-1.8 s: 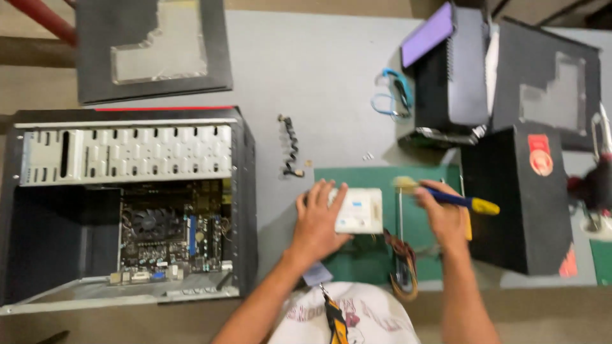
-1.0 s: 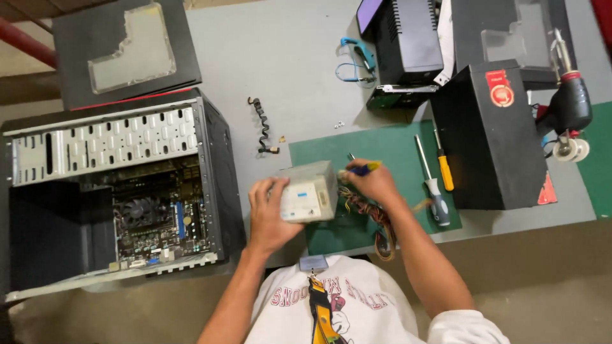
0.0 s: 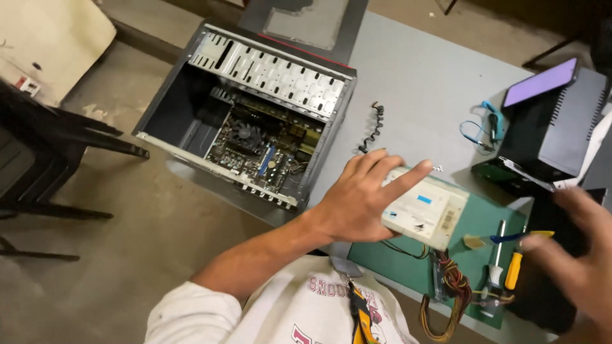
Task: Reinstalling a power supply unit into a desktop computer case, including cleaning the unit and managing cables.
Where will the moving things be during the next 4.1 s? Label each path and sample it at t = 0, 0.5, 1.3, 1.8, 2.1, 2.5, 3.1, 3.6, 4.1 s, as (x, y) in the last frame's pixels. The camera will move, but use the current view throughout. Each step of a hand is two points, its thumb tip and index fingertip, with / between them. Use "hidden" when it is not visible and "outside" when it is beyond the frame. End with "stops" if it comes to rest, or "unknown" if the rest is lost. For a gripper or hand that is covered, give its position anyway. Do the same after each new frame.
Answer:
silver power supply unit: (423, 207) (356, 171) (330, 122) (213, 79) (207, 90) (207, 96) (211, 101) (213, 103) (215, 94)
open desktop computer case: (249, 117) (249, 117) (269, 127) (286, 127) (281, 123) (291, 123) (288, 120) (290, 118) (282, 115)
left hand: (410, 232)/(424, 166) (299, 136)/(290, 64) (205, 69)/(196, 75) (179, 70)/(189, 83) (157, 74)/(176, 75) (159, 75)/(179, 74) (164, 73)/(179, 75) (171, 98)/(177, 105) (174, 104)/(186, 111)
right hand: (519, 242)/(556, 185) (369, 200)/(379, 126) (340, 173)/(337, 52) (244, 91)/(195, 46) (238, 93)/(196, 63) (236, 99)/(194, 67) (235, 97)/(196, 74) (238, 109)/(201, 81) (216, 89)/(238, 76)

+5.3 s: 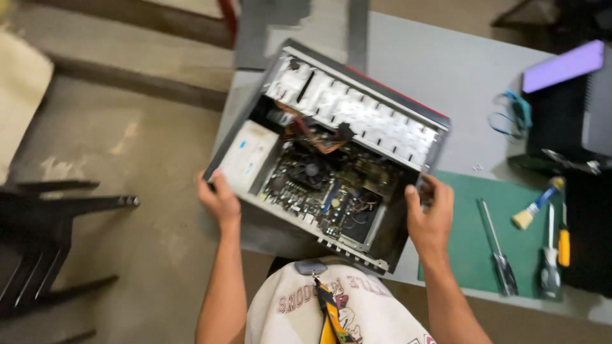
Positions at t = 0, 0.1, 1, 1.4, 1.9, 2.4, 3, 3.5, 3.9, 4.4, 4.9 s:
open desktop computer case: (327, 159) (328, 157) (332, 172) stops
small silver screw: (475, 168) (475, 168) (475, 168) (479, 166) (518, 175) (497, 231) (490, 231) hidden hidden hidden hidden
left hand: (216, 173)/(215, 170) (217, 176)/(217, 173) (253, 285)/(260, 286) (296, 287)/(295, 291) (343, 273)/(345, 276) (505, 236)/(503, 222) (492, 234)/(494, 229) (470, 221)/(469, 221) (426, 235)/(434, 247) (428, 256)/(428, 253) (412, 258)/(418, 251)
right hand: (403, 190)/(418, 178) (408, 198)/(433, 183) (485, 176)/(484, 170) (480, 167)/(474, 164) (511, 176)/(506, 173) (493, 231)/(485, 223) (471, 226)/(462, 226) (475, 207)/(471, 213) (478, 171)/(478, 169) (467, 165)/(464, 160) (471, 166)/(469, 159)

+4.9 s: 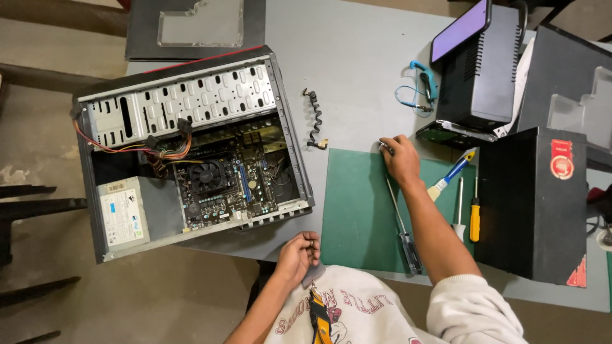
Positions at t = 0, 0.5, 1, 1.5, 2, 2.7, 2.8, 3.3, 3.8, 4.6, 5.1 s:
long black-handled screwdriver: (402, 227) (402, 227) (402, 227) (402, 227) (396, 218) (199, 316) (188, 319) (180, 325) (178, 315) (193, 293) (191, 276)
small silver screw: hidden hidden hidden hidden hidden (165, 273) (155, 274) (154, 276) (160, 280) (181, 256) (182, 244)
small silver screw: (381, 145) (369, 190) (347, 241) hidden hidden hidden hidden hidden hidden hidden hidden
left hand: (310, 245)/(317, 238) (328, 226)/(338, 230) (346, 239)/(347, 249) (292, 271)/(296, 277) (223, 269)/(222, 269) (161, 276)/(168, 271) (152, 276)/(158, 271) (150, 277)/(160, 272) (154, 278)/(163, 273) (154, 179)/(126, 170) (137, 172)/(127, 174)
right hand: (382, 146)/(380, 140) (370, 184)/(371, 192) (350, 237)/(349, 245) (349, 235)/(343, 240) (393, 229)/(395, 225) (195, 329)/(199, 325) (183, 330)/(188, 327) (174, 336)/(178, 324) (170, 325)/(178, 312) (188, 299)/(192, 293) (187, 277)/(190, 272)

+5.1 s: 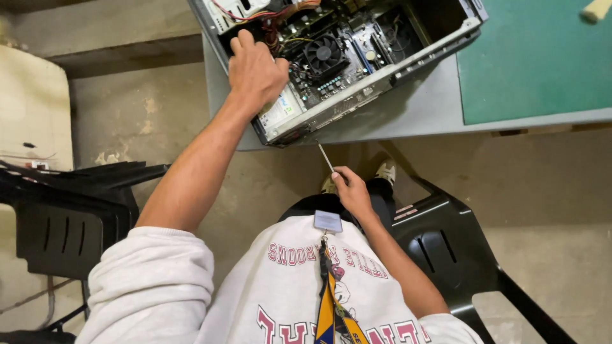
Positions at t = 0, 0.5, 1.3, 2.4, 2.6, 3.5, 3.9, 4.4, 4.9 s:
long black-handled screwdriver: (336, 175) (339, 175) (343, 175) (348, 173) (347, 172) (347, 170) (342, 166) (334, 167) (336, 162)
left hand: (278, 58)/(266, 66) (281, 61)/(274, 62) (300, 66)/(265, 58) (278, 65)/(267, 62) (281, 66)/(271, 63) (283, 65)/(271, 64) (286, 62)/(268, 58) (300, 56)/(266, 57) (301, 57)/(265, 56)
right hand: (334, 174)/(332, 173) (338, 176)/(334, 174) (342, 176)/(338, 171) (346, 176)/(340, 174) (345, 175)/(339, 173) (343, 171)/(342, 171) (340, 167)/(338, 170) (332, 164)/(333, 168) (332, 158)/(332, 162)

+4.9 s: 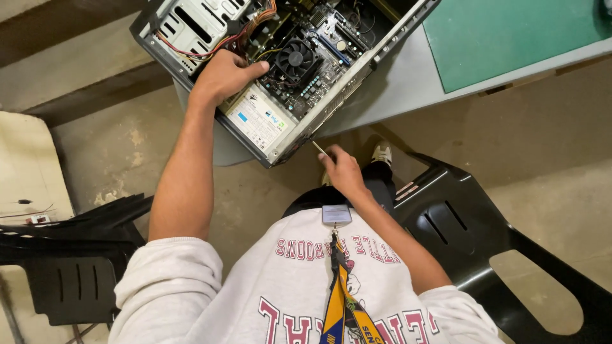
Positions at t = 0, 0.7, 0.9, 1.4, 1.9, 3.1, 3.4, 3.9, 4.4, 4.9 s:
long black-handled screwdriver: (328, 159) (326, 155) (324, 155) (324, 154) (378, 177) (320, 192) (324, 192) (327, 200) (326, 190) (322, 191)
small silver screw: hidden hidden hidden hidden hidden (273, 171) (277, 170) (289, 178) (289, 163) (283, 161)
left hand: (268, 67)/(232, 76) (267, 69)/(232, 79) (267, 68)/(232, 78) (267, 65)/(237, 81) (214, 93)/(241, 91) (267, 170)/(271, 164) (271, 171)/(272, 164) (285, 173)/(286, 168) (241, 117)/(237, 126) (257, 87)/(232, 86)
right hand: (323, 154)/(324, 157) (319, 152)/(322, 152) (319, 151)/(321, 151) (320, 149)/(321, 158) (384, 164)/(373, 162) (321, 193)/(309, 182) (324, 194)/(313, 183) (328, 201)/(313, 192) (329, 191)/(316, 182) (322, 190)/(311, 182)

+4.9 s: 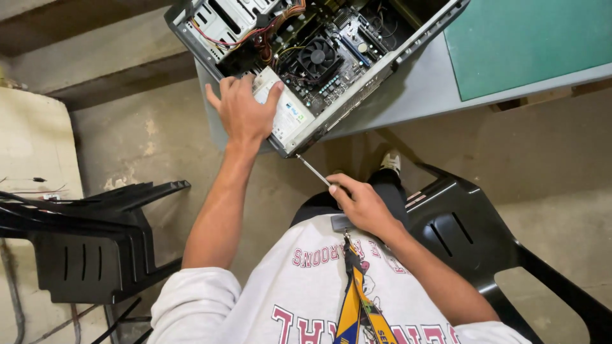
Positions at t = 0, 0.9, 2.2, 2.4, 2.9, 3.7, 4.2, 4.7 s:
silver power supply unit: (282, 107) (282, 106) (282, 107) (280, 108) (267, 108) (267, 108) (284, 106) (283, 111)
long black-handled screwdriver: (334, 188) (327, 188) (338, 204) (336, 203) (336, 198) (327, 185) (321, 182) (338, 180)
left hand: (280, 82)/(256, 80) (281, 82)/(258, 79) (280, 82)/(258, 78) (276, 82)/(255, 73) (170, 133)/(203, 92) (200, 124)/(229, 95) (279, 84)/(263, 78) (281, 90)/(262, 75)
right hand: (334, 187)/(324, 178) (322, 186)/(322, 183) (314, 176)/(314, 182) (306, 175)/(315, 173) (308, 177)/(317, 167) (308, 171)/(315, 166) (306, 167)/(317, 179) (322, 167)/(327, 179)

